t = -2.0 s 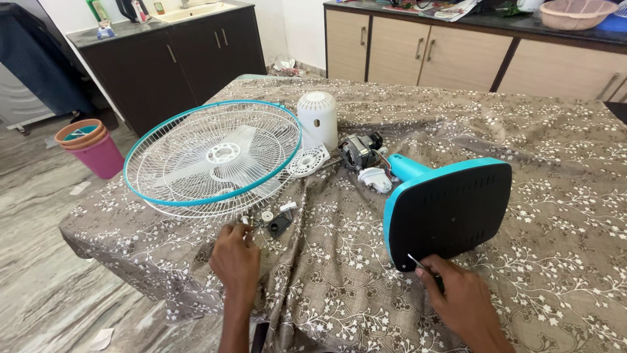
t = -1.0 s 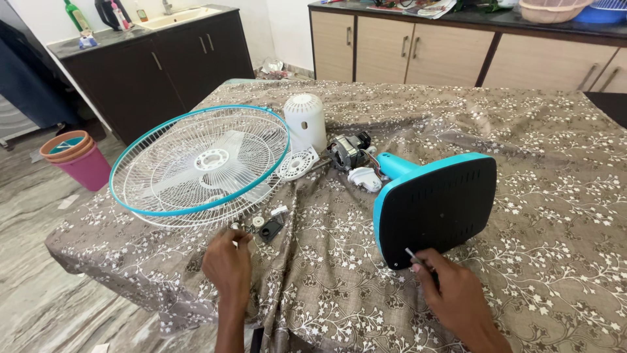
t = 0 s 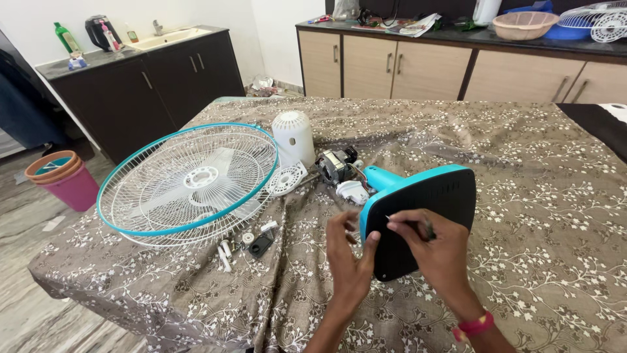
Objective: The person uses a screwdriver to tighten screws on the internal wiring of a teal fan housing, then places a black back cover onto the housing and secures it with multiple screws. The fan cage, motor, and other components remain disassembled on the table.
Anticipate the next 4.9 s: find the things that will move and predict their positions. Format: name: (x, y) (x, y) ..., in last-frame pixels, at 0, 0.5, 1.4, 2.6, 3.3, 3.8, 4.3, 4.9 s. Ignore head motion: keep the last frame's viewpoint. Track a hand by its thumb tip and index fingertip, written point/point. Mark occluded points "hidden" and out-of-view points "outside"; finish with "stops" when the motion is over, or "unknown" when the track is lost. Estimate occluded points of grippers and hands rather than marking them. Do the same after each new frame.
green screwdriver: (428, 228) (401, 225) (389, 234) (432, 235) (423, 237) (416, 241) stops
small silver screw: (388, 217) (373, 213) hidden (377, 216) stops
left hand: (377, 229)/(359, 218) (376, 229)/(363, 201) (378, 237)/(365, 207) (378, 240)/(364, 211) (384, 245)/(378, 214) (383, 244)/(379, 214) (381, 243)/(360, 209) (381, 242)/(361, 208)
right hand: (394, 224)/(396, 216) (378, 214)/(383, 208) (379, 221)/(388, 223) (423, 246)/(421, 235) (417, 241)/(428, 231) (407, 242)/(420, 236) (414, 247)/(420, 240) (417, 245)/(429, 246)

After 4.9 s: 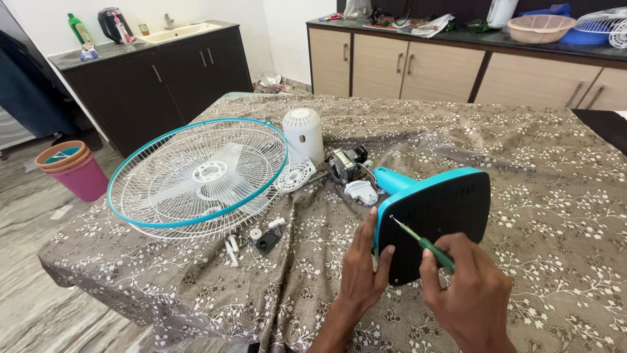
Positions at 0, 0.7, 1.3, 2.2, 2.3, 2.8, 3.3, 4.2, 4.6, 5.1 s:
teal fan base with black cover: (431, 221) (431, 220) (431, 219) (428, 221) (429, 223) (433, 221) (431, 221) (427, 222) (429, 223) (400, 224)
green screwdriver: (423, 242) (421, 239) (420, 237) (410, 235) (408, 239) (409, 239) (414, 235) (399, 237) (426, 221) (473, 232)
left hand: (390, 243)/(370, 208) (391, 243)/(370, 205) (394, 242)/(369, 205) (391, 243)/(368, 207) (391, 242)/(368, 206) (400, 244)/(380, 210) (400, 243)/(384, 217) (396, 245)/(378, 225) (394, 238)/(376, 209) (347, 222)/(334, 213)
right hand: (428, 248)/(439, 250) (426, 249)/(437, 245) (425, 245)/(435, 240) (421, 244)/(436, 255) (415, 236)/(418, 258) (412, 253)/(420, 239) (422, 250)/(418, 228) (408, 236)/(405, 250) (435, 227)/(431, 249) (444, 231)/(451, 214)

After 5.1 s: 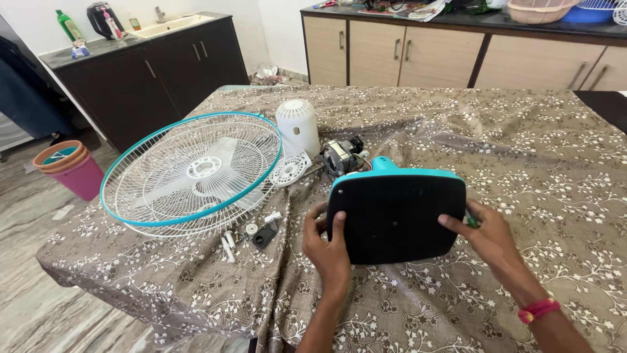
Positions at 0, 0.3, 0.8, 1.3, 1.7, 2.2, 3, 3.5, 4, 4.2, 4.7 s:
teal fan base with black cover: (397, 214) (368, 214) (374, 220) (374, 217) (372, 219) (372, 219) (374, 220) (373, 218) (365, 222) stops
green screwdriver: (471, 220) (446, 218) hidden hidden hidden hidden hidden hidden (437, 240) (466, 235) (446, 251)
left hand: (342, 214)/(330, 205) (308, 215)/(303, 211) (316, 223)/(304, 214) (294, 234)/(289, 229) (246, 247)/(243, 239) (238, 251)/(239, 236) (243, 245)/(242, 245) (250, 237)/(255, 230) (369, 236)/(374, 235) (393, 240)/(395, 239) (402, 247)/(401, 249)
right hand: (442, 219)/(449, 202) (415, 221)/(426, 214) (405, 261)/(413, 226) (403, 260)/(411, 234) (403, 260)/(411, 235) (402, 260)/(413, 235) (405, 260)/(413, 234) (404, 259)/(412, 235) (408, 247)/(420, 208) (438, 227)/(443, 224) (414, 247)/(415, 239)

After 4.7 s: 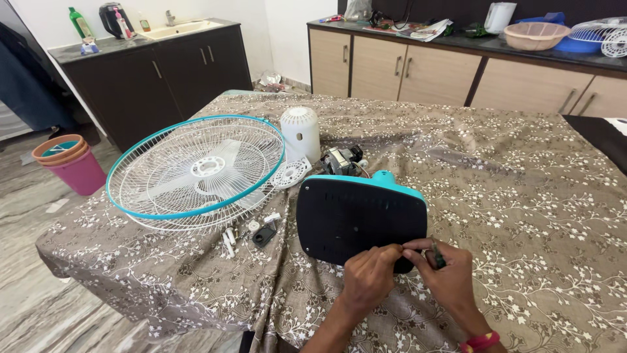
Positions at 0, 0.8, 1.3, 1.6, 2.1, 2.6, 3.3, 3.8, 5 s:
green screwdriver: (437, 256) (454, 242) (452, 229) (451, 232) (444, 230) (436, 224) (434, 226) (426, 214) (432, 223)
small silver screw: (403, 249) (423, 222) (422, 209) (423, 209) (422, 206) hidden hidden hidden hidden
left hand: (396, 248)/(395, 250) (361, 233)/(338, 220) (372, 237)/(342, 209) (372, 237)/(340, 207) (373, 240)/(340, 210) (381, 245)/(367, 221) (380, 244)/(368, 222) (380, 246)/(370, 225) (376, 246)/(365, 224)
right hand: (407, 251)/(408, 243) (425, 229)/(429, 222) (424, 215)/(427, 211) (425, 215)/(428, 210) (422, 210)/(425, 205) (421, 209)/(431, 215) (423, 213)/(430, 207) (421, 207)/(430, 208) (423, 206)/(432, 204)

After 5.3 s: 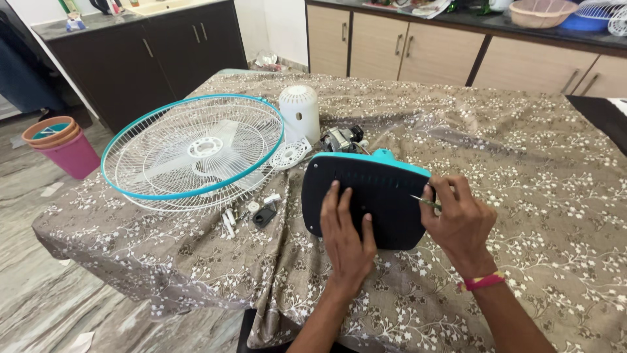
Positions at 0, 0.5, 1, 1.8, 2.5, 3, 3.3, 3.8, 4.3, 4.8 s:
teal fan base with black cover: (365, 198) (371, 196) (381, 195) (378, 196) (378, 197) stops
green screwdriver: (433, 204) (431, 193) (440, 179) (440, 182) (439, 193) (464, 178) (470, 199) (465, 206) (474, 208) (475, 209)
left hand: (364, 212)/(345, 189) (314, 179)/(317, 177) (326, 191)/(328, 214) (324, 187)/(329, 192) (325, 186)/(331, 196) (324, 187)/(330, 206) (325, 187)/(329, 202) (325, 186)/(327, 206) (326, 187)/(326, 202) (327, 189)/(326, 210)
right hand: (428, 186)/(433, 183) (429, 179)/(436, 178) (439, 167)/(450, 173) (437, 175)/(448, 179) (438, 175)/(448, 177) (443, 173)/(446, 179) (451, 200)/(472, 195) (460, 207)/(463, 200) (468, 210)/(473, 195) (470, 213)/(474, 195)

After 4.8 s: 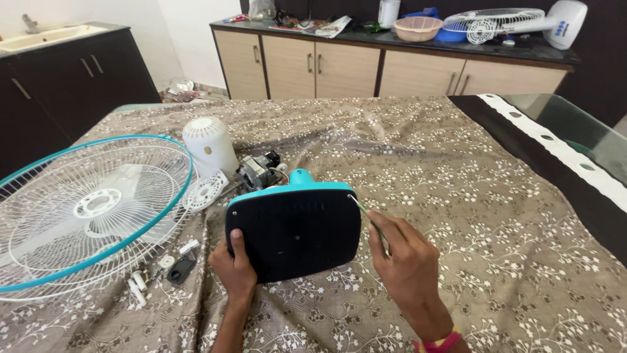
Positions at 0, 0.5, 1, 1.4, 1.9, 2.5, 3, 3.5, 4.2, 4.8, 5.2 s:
teal fan base with black cover: (295, 228) (294, 228) (293, 228) (295, 227) (296, 227) (297, 227) (293, 228) (289, 229) (291, 231) (289, 236) (291, 241)
green screwdriver: (374, 225) (372, 223) (368, 218) (361, 206) (363, 204) (361, 202) (351, 200) (350, 213) (343, 209) (352, 231) (353, 227)
left hand: (235, 230)/(243, 250) (234, 230)/(242, 253) (235, 228)/(244, 249) (237, 231)/(245, 255) (241, 229)/(245, 251) (243, 230)/(246, 252) (239, 234)/(244, 256) (232, 239)/(240, 255) (236, 238)/(245, 257) (232, 245)/(244, 260) (235, 250)/(245, 264)
right hand: (371, 230)/(371, 212) (370, 229)/(371, 212) (370, 229)/(369, 212) (360, 222)/(366, 208) (364, 213)/(375, 207) (366, 214)/(371, 203) (351, 206)/(361, 207) (348, 212)/(352, 214) (344, 207)/(336, 218) (350, 215)/(340, 218) (349, 226)/(351, 216)

